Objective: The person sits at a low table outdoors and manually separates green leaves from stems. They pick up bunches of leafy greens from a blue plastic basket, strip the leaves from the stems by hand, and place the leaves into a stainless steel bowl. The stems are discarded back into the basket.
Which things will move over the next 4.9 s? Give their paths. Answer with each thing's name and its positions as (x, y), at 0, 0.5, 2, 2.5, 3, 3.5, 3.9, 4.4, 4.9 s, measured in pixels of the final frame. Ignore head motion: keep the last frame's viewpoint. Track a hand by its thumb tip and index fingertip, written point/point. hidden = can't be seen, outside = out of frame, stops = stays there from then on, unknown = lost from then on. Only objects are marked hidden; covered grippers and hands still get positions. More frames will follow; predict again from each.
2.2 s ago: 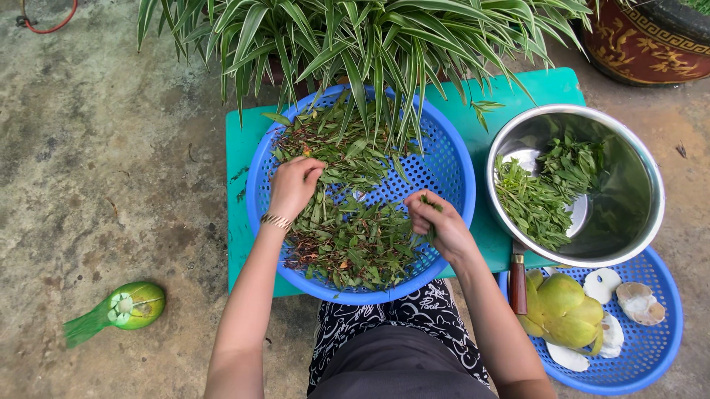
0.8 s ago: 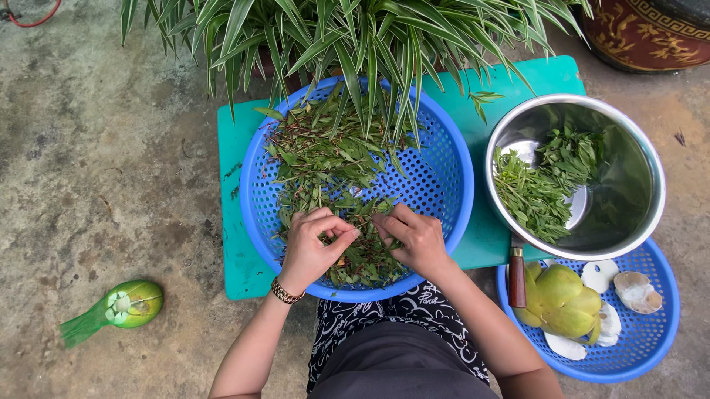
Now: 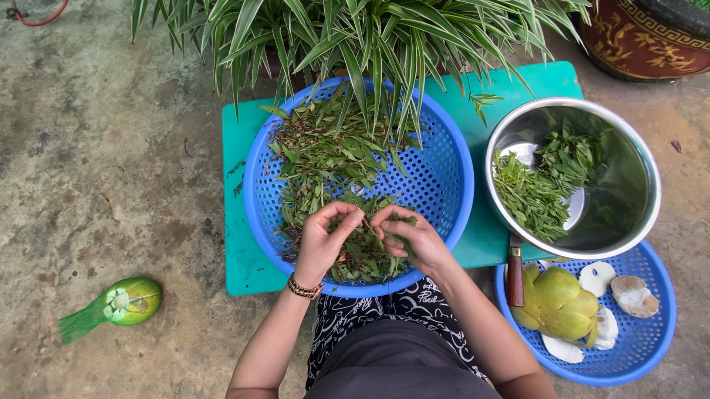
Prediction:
handful of plucked green leaves: (402, 232) (386, 246) (404, 230) (449, 215) (418, 233) (413, 231) (435, 222) (456, 217) (451, 209)
leafy herb sprig: hidden hidden (379, 194) (381, 209) (382, 231) (373, 234) (370, 252) hidden hidden
leafy herb sprig: hidden hidden hidden hidden hidden hidden hidden (329, 164) (335, 183)
left hand: (360, 218)/(361, 217) (355, 216)/(355, 215) (373, 217)/(370, 213) (363, 226)/(365, 224) (369, 237)/(366, 240) (361, 242)/(360, 238) (362, 254)/(359, 250) (321, 166)/(321, 164) (325, 186)/(324, 185)
right hand: (387, 224)/(379, 221) (377, 235)/(374, 244) (390, 219)/(388, 206) (425, 213)/(423, 213) (412, 224)/(404, 220) (390, 229)/(386, 220) (433, 201)/(429, 207) (442, 199)/(452, 203) (424, 202)/(420, 199)

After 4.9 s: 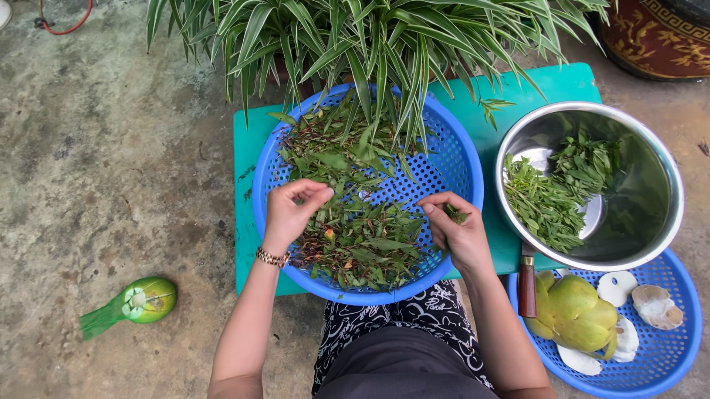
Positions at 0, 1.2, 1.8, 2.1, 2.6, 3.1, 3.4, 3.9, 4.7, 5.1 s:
handful of plucked green leaves: (454, 215) (441, 222) (442, 228) (445, 226) (430, 238) (428, 242) (449, 228) (399, 262) (472, 224) (456, 224)
leafy herb sprig: (338, 188) (380, 236) (386, 250) (364, 269) (362, 251) (366, 248) (364, 237) (372, 233) (383, 243) (382, 255)
left hand: (328, 192)/(327, 190) (354, 251)/(354, 247) (369, 255)/(372, 254) (362, 261)/(369, 261) (359, 257)/(360, 267) (350, 249)/(363, 251) (361, 238)/(360, 239) (367, 233)/(363, 232) (372, 264)/(371, 251) (372, 271)/(375, 268)
right hand: (426, 208)/(422, 205) (415, 218)/(412, 214) (425, 212)/(423, 214) (426, 214)/(422, 215) (402, 242)/(395, 235) (408, 238)/(400, 233) (436, 206)/(430, 210) (379, 254)/(373, 240) (468, 195)/(462, 198) (451, 198)/(446, 200)

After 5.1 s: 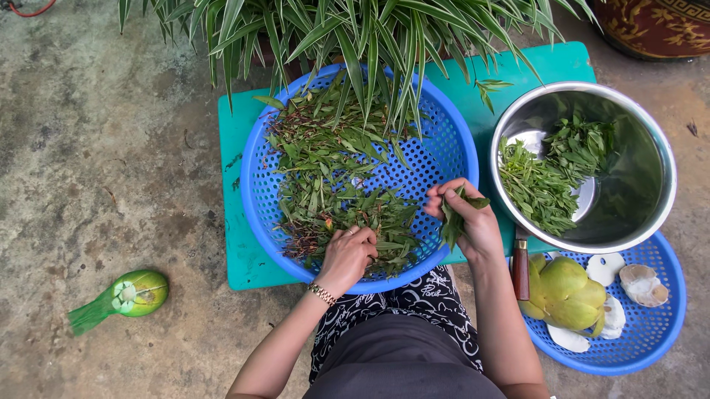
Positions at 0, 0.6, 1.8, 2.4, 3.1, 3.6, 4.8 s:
handful of plucked green leaves: (455, 215) (449, 229) (415, 250) (463, 229) (436, 226) (412, 236) (550, 142)
leafy herb sprig: hidden (308, 156) (384, 215) (377, 231) (381, 240) (374, 239) hidden
left hand: (369, 262)/(372, 259) (300, 155)/(303, 152) (380, 233)/(376, 226) (362, 228)/(360, 226) (362, 245)/(360, 244) (359, 241)/(363, 243) (424, 243)/(425, 227)
right hand: (450, 189)/(444, 191) (432, 200)/(434, 222) (395, 228)/(389, 216) (443, 207)/(436, 202) (419, 209)/(410, 208) (388, 235)/(382, 220) (535, 160)/(563, 123)

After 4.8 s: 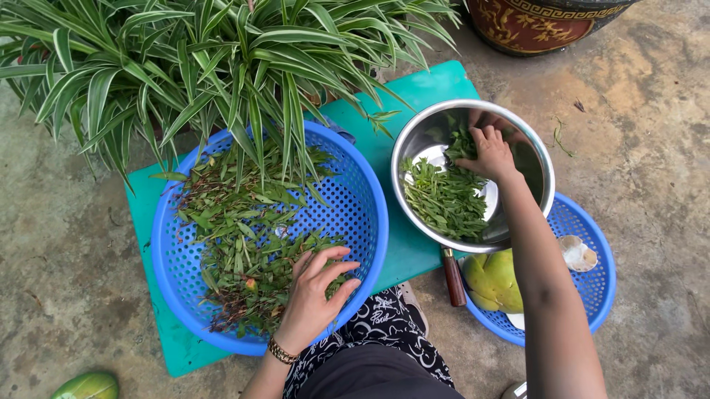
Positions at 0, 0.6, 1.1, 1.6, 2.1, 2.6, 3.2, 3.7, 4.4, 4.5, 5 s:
handful of plucked green leaves: (464, 149) (467, 155) (470, 162) (470, 162) (470, 162) (470, 162) hidden hidden hidden hidden hidden
small bunch of plucked green leaves: hidden hidden hidden hidden hidden hidden hidden (380, 229) (357, 249) (353, 256) (329, 273)
leafy herb sprig: hidden hidden hidden (244, 214) (244, 214) (237, 249) (277, 303) (282, 325) (305, 291) stops
left hand: (356, 283)/(354, 267) (362, 284)/(362, 268) (296, 284)/(295, 270) (237, 222)/(238, 219) (244, 218)/(240, 219) (233, 258)/(227, 255) (262, 324)/(257, 321) (273, 330)/(266, 333) (294, 296)/(292, 294) (289, 291)/(294, 284) (290, 290)/(302, 276)
right hand: (458, 165)/(472, 127) (483, 156)/(473, 141) (467, 157)/(462, 150) (338, 240)/(331, 238) (335, 252)/(329, 250) (361, 274)/(353, 270) (303, 303)/(291, 294) (365, 217)/(359, 221) (345, 239)/(336, 245) (339, 240)/(330, 245) (309, 274)/(305, 270)

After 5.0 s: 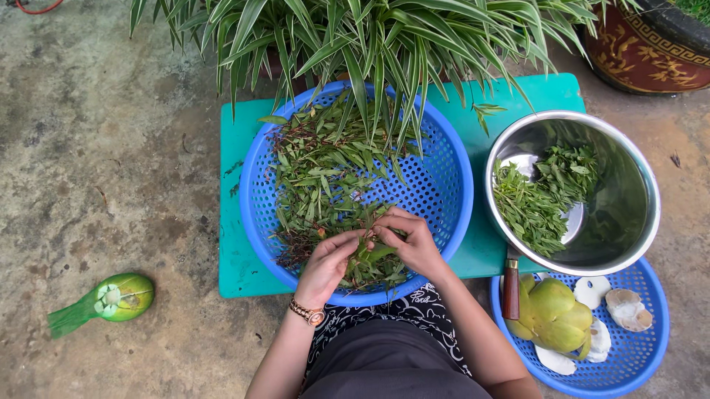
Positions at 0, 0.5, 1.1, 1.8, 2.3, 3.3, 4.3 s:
small bunch of plucked green leaves: (397, 236) (420, 222) (393, 250) (396, 252) (414, 223) (405, 227) (384, 245)
left hand: (355, 241)/(368, 232) (355, 245)/(358, 232) (354, 235)/(354, 221) (366, 262)/(367, 254) (353, 244)/(352, 235) (357, 250)/(360, 244) (357, 242)/(350, 234)
right hand: (379, 231)/(375, 227) (415, 205)/(409, 206) (378, 247)/(374, 237) (384, 247)/(384, 243) (403, 219)/(393, 217) (391, 224)/(379, 221) (365, 249)/(363, 253)

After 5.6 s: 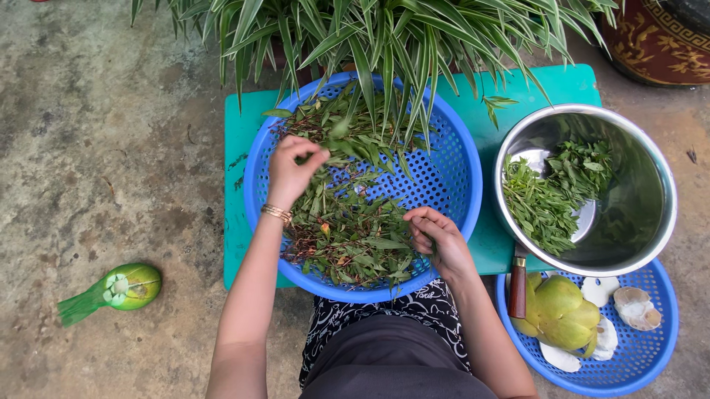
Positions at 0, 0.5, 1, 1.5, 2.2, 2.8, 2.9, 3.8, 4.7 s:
small bunch of plucked green leaves: (428, 234) (435, 221) (434, 216) (406, 244) (421, 235) (415, 240) (406, 246) (408, 240) (399, 240)
leafy herb sprig: (338, 142) (371, 178) (383, 205) (384, 217) (387, 230) (387, 229) (387, 222) (378, 226) (370, 235)
left hand: (326, 156)/(320, 153) (354, 193)/(354, 188) (371, 219)/(365, 215) (379, 232)/(372, 226) (377, 253)/(372, 216) (378, 235)/(380, 230) (382, 237)/(383, 228) (370, 235)/(366, 230) (367, 239)/(369, 237)
right hand: (417, 220)/(408, 219) (408, 216)/(406, 211) (412, 205)/(407, 202) (388, 235)/(386, 223) (403, 228)/(399, 223) (401, 232)/(398, 226) (395, 236)/(393, 229) (390, 234)/(388, 221) (385, 237)/(381, 233)

